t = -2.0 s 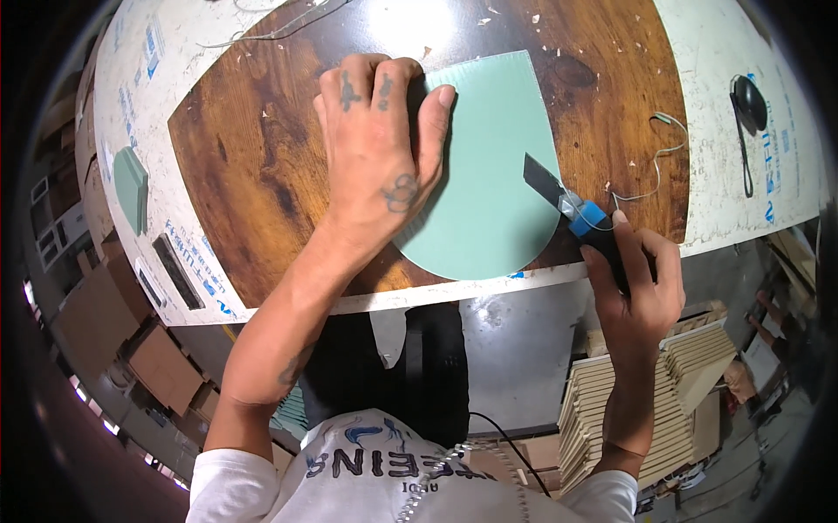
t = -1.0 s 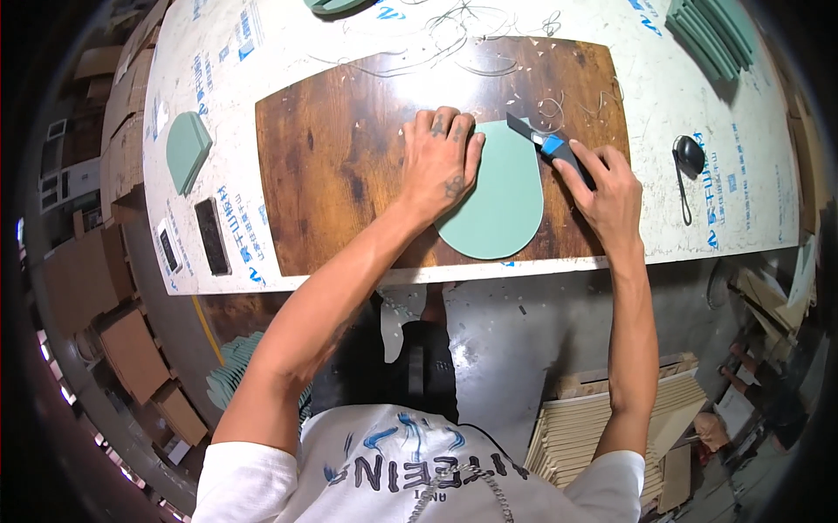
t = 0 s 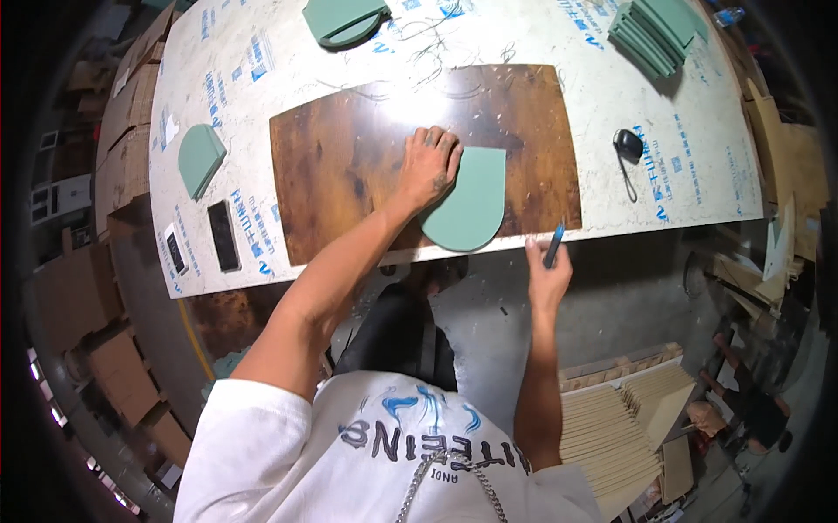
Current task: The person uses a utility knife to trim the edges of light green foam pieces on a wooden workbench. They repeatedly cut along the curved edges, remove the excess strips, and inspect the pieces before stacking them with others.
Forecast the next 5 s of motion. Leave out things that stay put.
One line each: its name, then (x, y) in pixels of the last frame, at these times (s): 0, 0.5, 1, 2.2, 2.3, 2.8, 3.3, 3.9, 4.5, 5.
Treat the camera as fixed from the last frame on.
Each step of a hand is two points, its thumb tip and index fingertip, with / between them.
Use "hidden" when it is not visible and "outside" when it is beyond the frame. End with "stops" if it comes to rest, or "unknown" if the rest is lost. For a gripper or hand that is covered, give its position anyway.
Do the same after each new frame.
blue and black utility knife: (555, 243) (510, 285) (547, 277) (507, 153) (471, 156) (516, 241) (487, 243) (492, 238) (496, 209) (505, 176)
light green arched piece: (466, 196) (469, 191) (483, 244) (522, 124) (494, 138) (461, 159) stops
left hand: (459, 149)/(455, 141) (463, 144)/(458, 136) (455, 218)/(442, 193) (449, 138)/(465, 145) (442, 124)/(465, 143) (461, 130)/(446, 103) (466, 131)/(450, 105) (457, 132)/(451, 111) (454, 135)/(449, 123) (453, 139)/(451, 126)
right hand: (529, 240)/(537, 246) (485, 282)/(484, 283) (514, 270)/(527, 266) (498, 187)/(520, 176) (464, 182)/(485, 170) (503, 243)/(521, 232) (477, 261)/(497, 247) (488, 258)/(506, 243) (494, 228)/(510, 212) (507, 192)/(520, 176)

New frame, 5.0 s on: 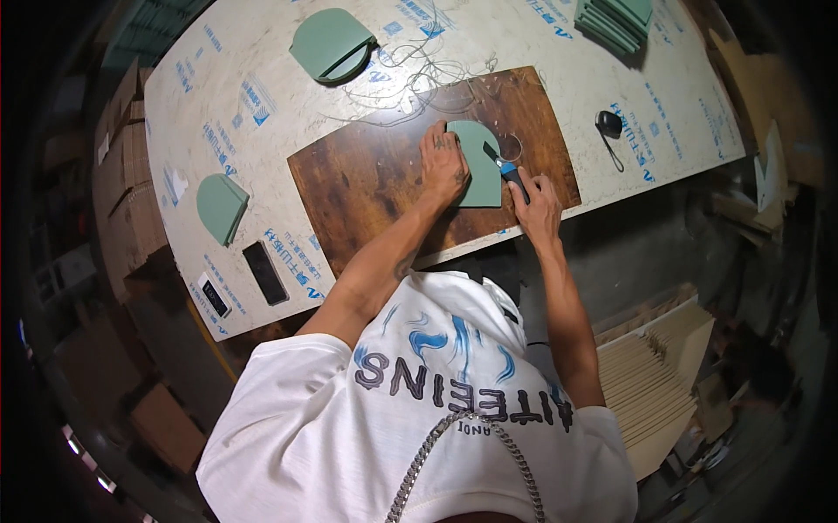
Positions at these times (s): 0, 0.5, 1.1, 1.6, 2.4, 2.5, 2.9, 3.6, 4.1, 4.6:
blue and black utility knife: (508, 171) (512, 185) (513, 191) (509, 158) (522, 197) (521, 196) (516, 174) (518, 199) (514, 183) (512, 184)
light green arched piece: (470, 165) (458, 166) (457, 171) stops
left hand: (458, 147)/(453, 136) (463, 134)/(459, 115) (459, 152)/(448, 127) (461, 156)/(451, 128) (461, 158)/(444, 136) (461, 159)/(445, 137) (462, 161)/(446, 139) (457, 158)/(424, 142) (454, 159)/(423, 145) (459, 152)/(436, 131)
right hand: (513, 185)/(521, 169) (513, 200)/(526, 181) (514, 205)/(526, 190) (515, 174)/(521, 156) (522, 211)/(533, 195) (523, 210)/(533, 194) (520, 188)/(527, 169) (519, 215)/(530, 197) (518, 196)/(527, 178) (520, 196)/(524, 176)

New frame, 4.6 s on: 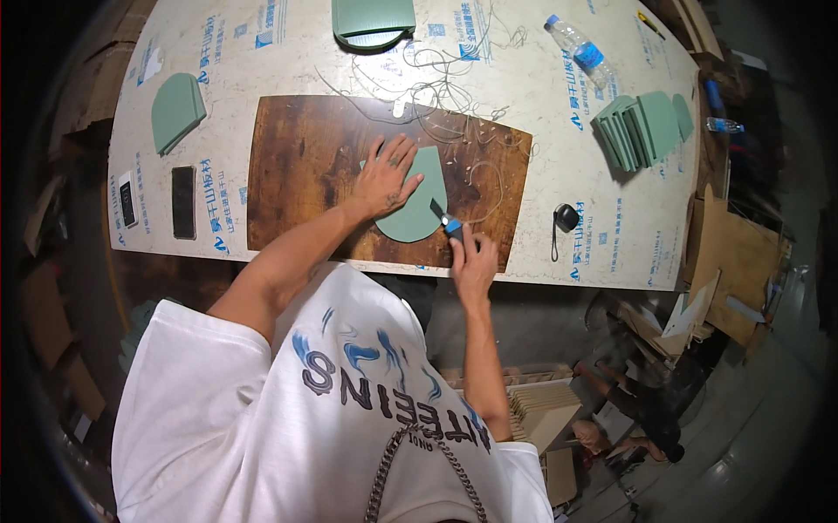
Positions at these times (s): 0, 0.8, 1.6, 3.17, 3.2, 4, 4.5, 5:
blue and black utility knife: (452, 228) (451, 221) (464, 242) (571, 424) (566, 431) (543, 478) (542, 473) (535, 472)
light green arched piece: (407, 195) (407, 196) (412, 197) (435, 420) (435, 428) (419, 460) (417, 449) (419, 438)
left hand: (420, 176)/(411, 145) (412, 175)/(403, 153) (417, 182)/(426, 154) (343, 412)/(403, 349) (345, 423)/(404, 353) (365, 425)/(377, 396) (350, 411)/(386, 368) (328, 393)/(386, 354)
right hand: (454, 241)/(466, 226) (450, 234)/(464, 222) (443, 250)/(461, 258) (530, 415)/(545, 365) (532, 423)/(547, 370) (496, 472)/(523, 394) (494, 461)/(515, 393) (489, 457)/(524, 384)

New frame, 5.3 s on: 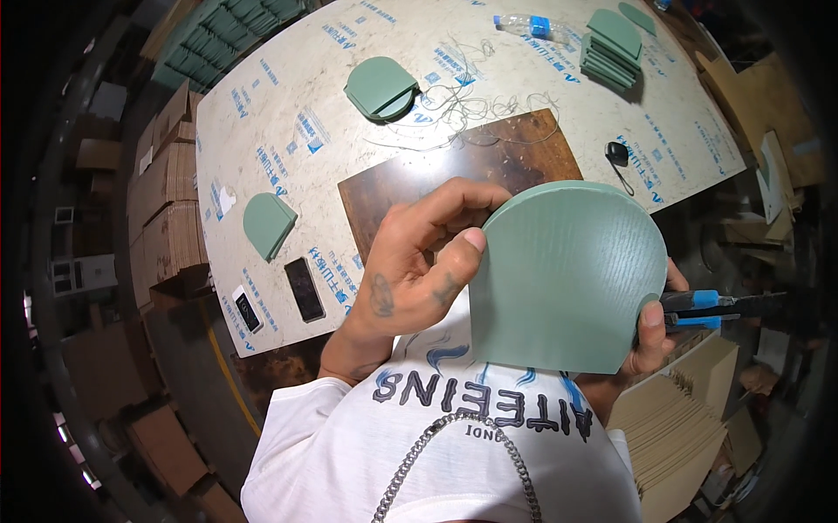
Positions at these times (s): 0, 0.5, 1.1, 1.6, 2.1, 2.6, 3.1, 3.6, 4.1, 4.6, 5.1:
blue and black utility knife: (700, 309) (697, 227) (690, 222) (684, 225) (615, 228) (647, 108) (640, 64) (625, 263) (607, 319) hidden hidden
light green arched piece: (566, 280) (577, 224) (587, 224) (588, 221) (541, 184) (605, 71) (608, 27) (615, 34) stops
left hand: (478, 233)/(504, 206) (497, 220)/(518, 192) (500, 216)/(520, 200) (474, 205)/(491, 190) (466, 184)/(475, 176) (438, 174)/(448, 174) (417, 170)/(425, 173) (369, 109)/(355, 116) (398, 102)/(372, 95) (407, 97)/(375, 68) (378, 87)/(359, 84)
right hand: (648, 303)/(647, 247) (668, 234)/(645, 206) (670, 235)/(645, 207) (665, 240)/(631, 203) (592, 228)/(581, 219) (635, 93)/(633, 97) (637, 58)/(634, 61) (615, 249)/(614, 253) (598, 302)/(593, 303) (586, 337)/(581, 343) (574, 316)/(572, 320)

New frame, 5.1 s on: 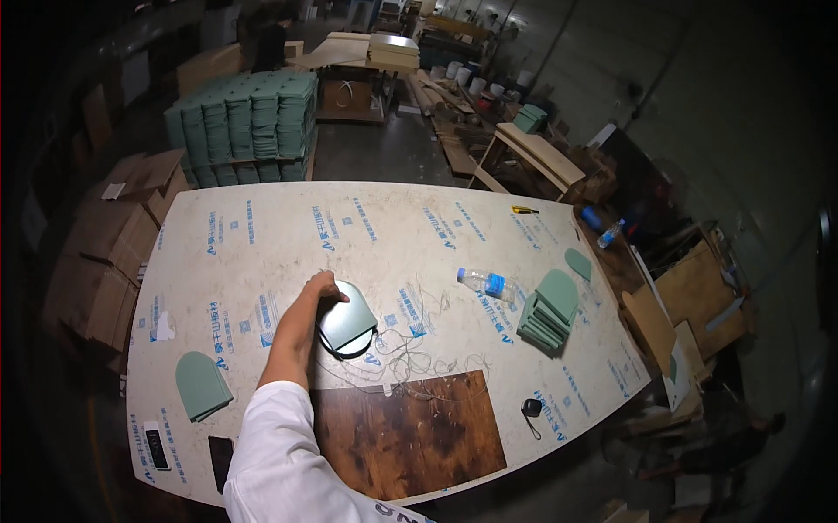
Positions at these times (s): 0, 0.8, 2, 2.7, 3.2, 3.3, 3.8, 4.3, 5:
blue and black utility knife: hidden outside outside (431, 520) (408, 519) (409, 520) (466, 508) (495, 508) (454, 516)
light green arched piece: (344, 315) (434, 474) (444, 474) (447, 474) (449, 477) (449, 477) (450, 489) (478, 460) (449, 475)
left hand: (338, 299)/(321, 286) (405, 444)/(403, 448) (445, 464)/(446, 447) (441, 464)/(441, 446) (439, 464)/(440, 447) (439, 463)/(439, 446) (432, 463)/(423, 450) (443, 452)/(443, 442) (443, 460)/(447, 444)
right hand: outside (488, 521)/(484, 519) outside (425, 522)/outside outside outside (455, 502)/(457, 498) (489, 500)/(487, 501) (449, 519)/(451, 518)

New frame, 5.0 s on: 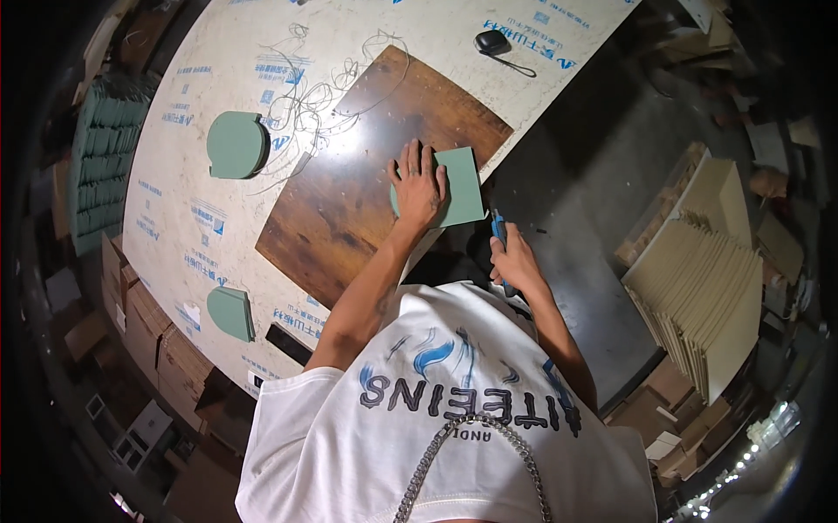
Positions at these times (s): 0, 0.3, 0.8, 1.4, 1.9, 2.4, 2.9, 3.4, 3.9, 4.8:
blue and black utility knife: (499, 231) (494, 242) (495, 247) (492, 248) (500, 227) (496, 218) (502, 215) (498, 222) (499, 228) (504, 236)
left hand: (440, 169)/(428, 149) (440, 168)/(427, 148) (442, 174)/(438, 151) (439, 174)/(436, 150) (438, 169)/(432, 147) (442, 163)/(430, 145) (372, 137)/(342, 132) (364, 146)/(330, 141) (422, 182)/(388, 171) (448, 158)/(433, 135)
right hand: (493, 240)/(499, 234) (489, 252)/(498, 253) (488, 255)/(500, 258) (484, 253)/(495, 256) (482, 226)/(484, 227) (479, 215)/(483, 213) (485, 208)/(487, 206) (480, 216)/(485, 212) (482, 223)/(482, 216) (499, 251)/(507, 229)

